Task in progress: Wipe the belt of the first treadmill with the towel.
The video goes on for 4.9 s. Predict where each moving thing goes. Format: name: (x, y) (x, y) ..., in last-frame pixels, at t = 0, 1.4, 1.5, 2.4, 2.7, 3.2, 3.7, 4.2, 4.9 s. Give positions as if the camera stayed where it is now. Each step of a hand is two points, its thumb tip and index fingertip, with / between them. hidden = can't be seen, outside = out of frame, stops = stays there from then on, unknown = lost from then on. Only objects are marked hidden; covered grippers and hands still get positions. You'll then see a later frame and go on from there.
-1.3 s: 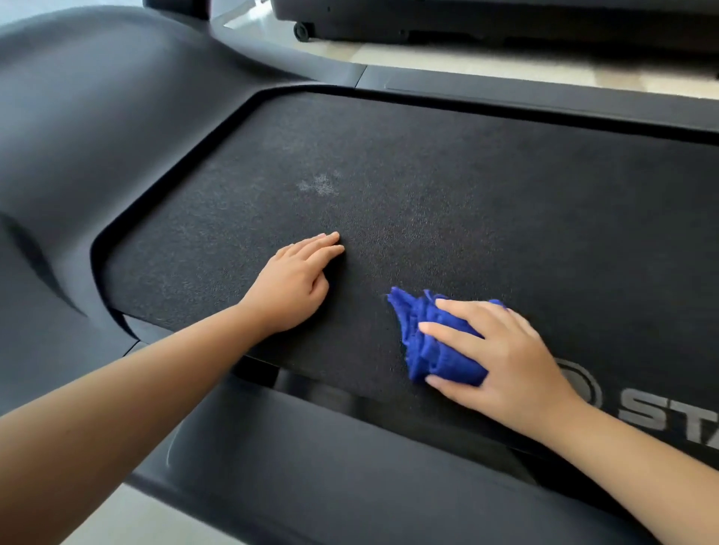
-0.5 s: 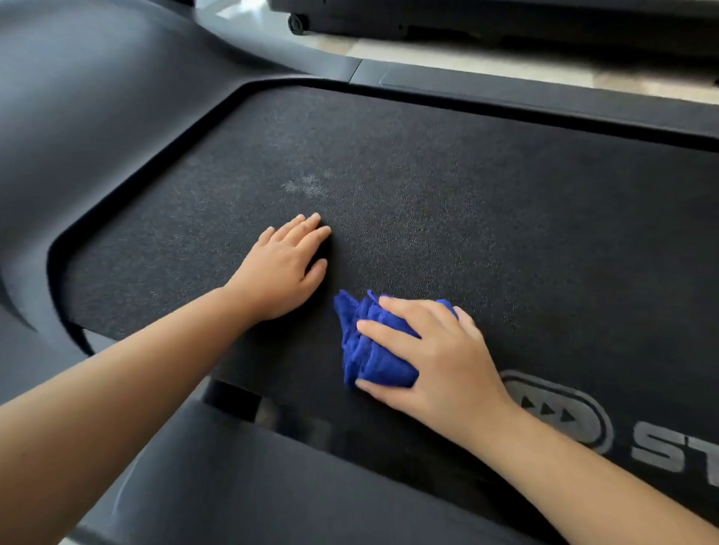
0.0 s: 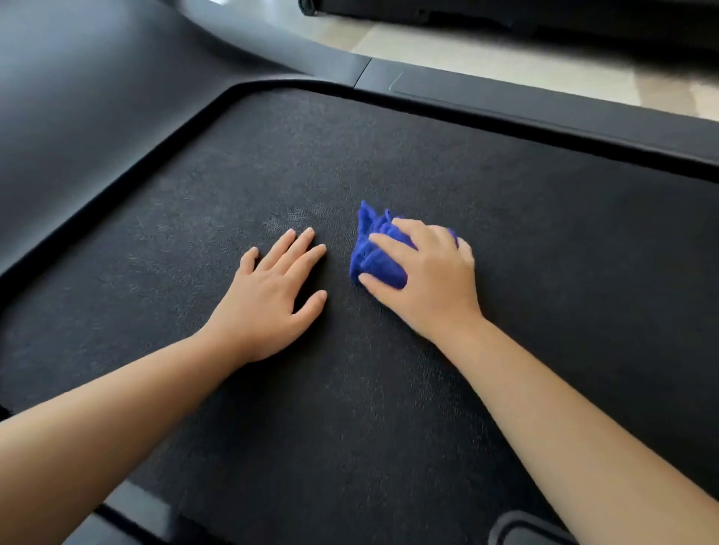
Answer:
blue towel: (395, 249) (457, 174) (444, 231) (433, 496) (481, 359) (363, 438) (316, 463) (273, 350) (361, 144)
left hand: (324, 291)/(324, 241) (322, 293)/(325, 245) (322, 291)/(324, 243) (304, 309)/(307, 265) (274, 373)/(285, 318) (214, 373)/(236, 311) (188, 370)/(217, 304) (236, 265)/(246, 226) (266, 215)/(277, 182)
right hand: (361, 274)/(374, 243) (429, 182)/(444, 161) (419, 248)/(428, 223) outside/(395, 462) (443, 372)/(468, 325) (314, 480)/(336, 409) (269, 513)/(289, 437) (228, 390)/(250, 341) (337, 146)/(352, 125)

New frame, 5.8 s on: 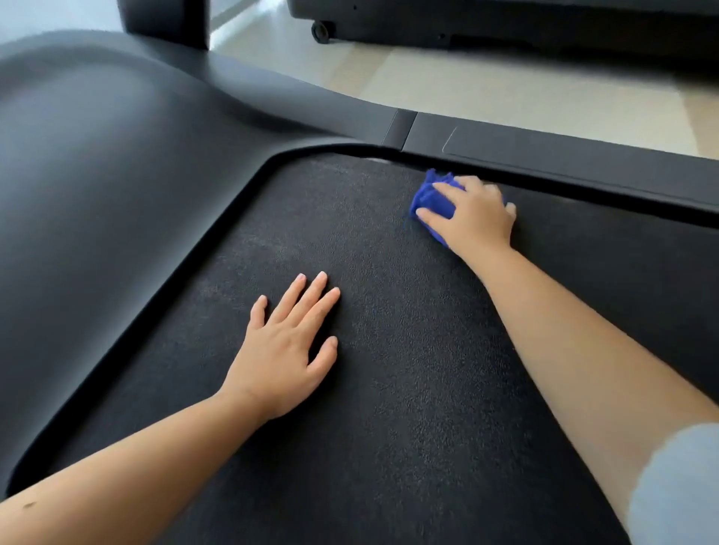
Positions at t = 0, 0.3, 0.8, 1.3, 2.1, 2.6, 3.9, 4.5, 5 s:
blue towel: (449, 205) (442, 243) (422, 419) outside outside (299, 485) (318, 172) (329, 176) (311, 225)
left hand: (332, 337)/(337, 281) (334, 340)/(340, 285) (322, 343)/(322, 298) (245, 536)/(258, 446) (201, 527)/(223, 461) (230, 434)/(248, 375) (282, 308)/(298, 261) (281, 308)/(299, 262) (289, 309)/(295, 264)
right hand: (419, 210)/(435, 185) (417, 252)/(430, 221) (380, 443)/(398, 392) outside outside (252, 529)/(279, 452) (292, 182)/(305, 157) (298, 192)/(315, 162) (285, 239)/(297, 206)

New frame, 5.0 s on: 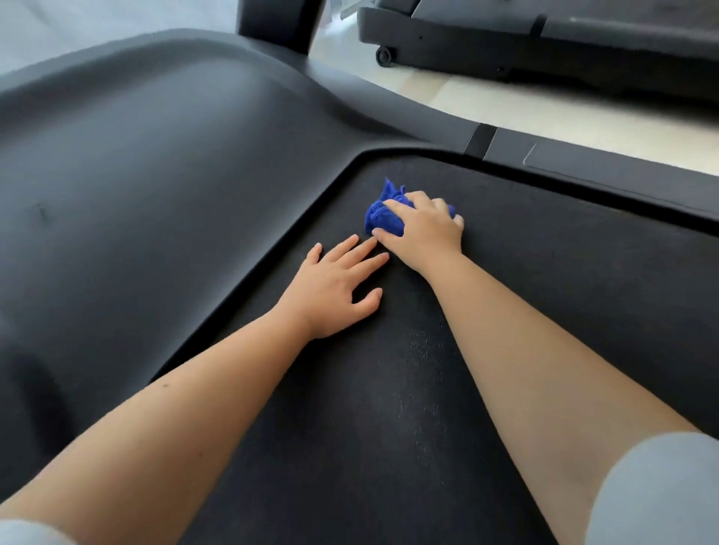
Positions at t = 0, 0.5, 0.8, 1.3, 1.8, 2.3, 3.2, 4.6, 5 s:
blue towel: (400, 216) (371, 303) (354, 311) (330, 267) (337, 252) (291, 299) (266, 527) outside outside
left hand: (383, 286)/(387, 247) (322, 424)/(322, 353) (313, 437)/(312, 378) (315, 442)/(315, 381) (290, 465)/(311, 379) outside/(203, 504) outside/(223, 511) outside outside
right hand: (376, 225)/(387, 198) (338, 328)/(350, 289) (321, 335)/(333, 299) (300, 285)/(312, 250) (310, 266)/(325, 231) (257, 317)/(273, 276) outside/(233, 519) outside outside

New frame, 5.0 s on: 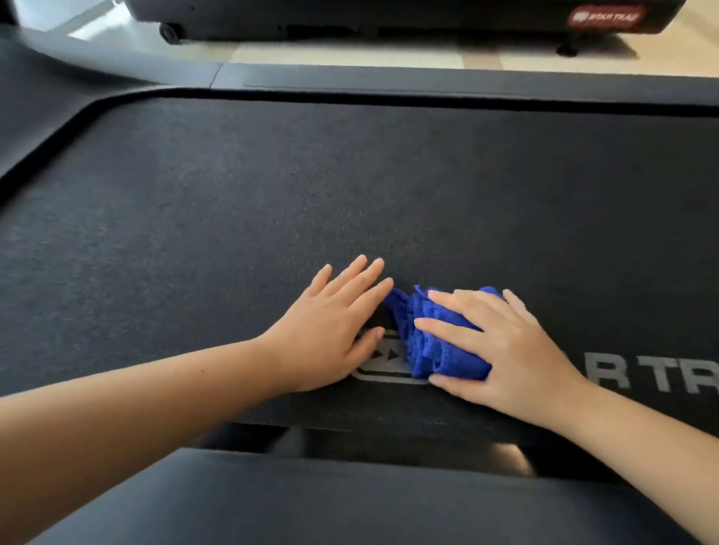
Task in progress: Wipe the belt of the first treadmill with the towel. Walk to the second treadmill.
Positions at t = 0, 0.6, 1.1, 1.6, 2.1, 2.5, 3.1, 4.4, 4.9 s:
blue towel: (452, 333) (455, 335) (461, 352) outside hidden hidden hidden hidden hidden
left hand: (383, 325)/(389, 274) (392, 342)/(397, 282) (416, 368)/(420, 286) outside outside unknown
right hand: (432, 372)/(419, 314) (436, 380)/(430, 311) (455, 368)/(449, 317) outside unknown

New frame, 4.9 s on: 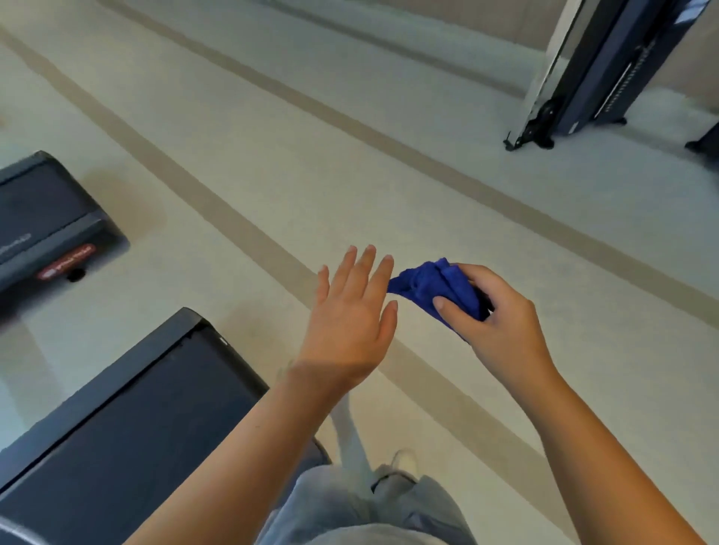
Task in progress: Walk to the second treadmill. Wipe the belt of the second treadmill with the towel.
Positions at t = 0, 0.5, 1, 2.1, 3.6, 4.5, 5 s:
blue towel: (443, 291) (330, 62) (187, 28) outside outside (31, 215) (40, 208)
left hand: (392, 291)/(386, 246) (288, 102)/(277, 93) (162, 55)/(153, 56) outside outside (7, 216)/(1, 210) (23, 210)/(19, 207)
right hand: (433, 295)/(440, 272) (332, 75)/(326, 41) (191, 41)/(176, 14) outside outside (36, 223)/(29, 218) (34, 215)/(36, 210)

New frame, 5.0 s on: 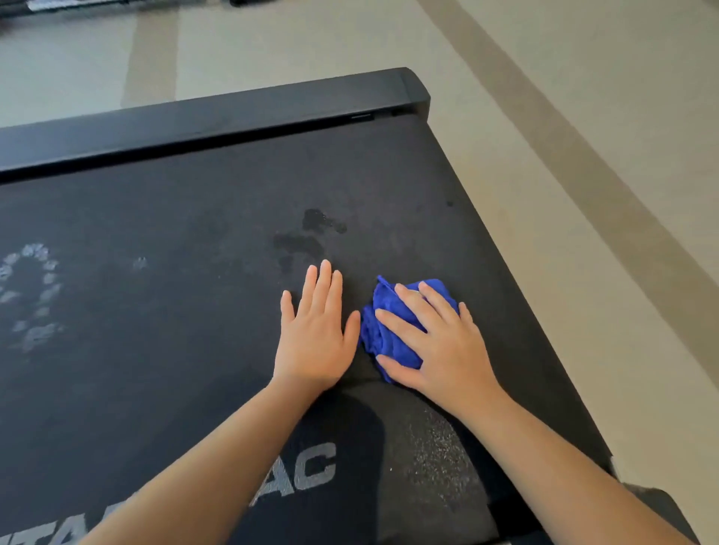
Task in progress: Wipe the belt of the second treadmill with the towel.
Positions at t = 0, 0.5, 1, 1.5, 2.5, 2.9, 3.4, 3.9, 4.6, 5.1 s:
blue towel: (407, 324) (422, 175) (410, 215) (460, 338) (438, 276) (427, 367) (317, 229) (330, 288) (325, 264) (328, 137)
left hand: (356, 308)/(335, 267) (359, 310)/(335, 264) (359, 312)/(333, 267) (359, 312)/(336, 266) (355, 309)/(332, 265) (285, 333)/(259, 287) (271, 332)/(238, 289) (272, 333)/(240, 287) (274, 332)/(243, 291) (273, 335)/(244, 296)
right hand: (383, 352)/(384, 313) (400, 197)/(414, 165) (390, 235)/(396, 206) (436, 369)/(436, 325) (409, 299)/(423, 263) (395, 398)/(404, 351) (293, 254)/(304, 221) (306, 320)/(314, 281) (301, 294)/(313, 261) (300, 150)/(317, 124)

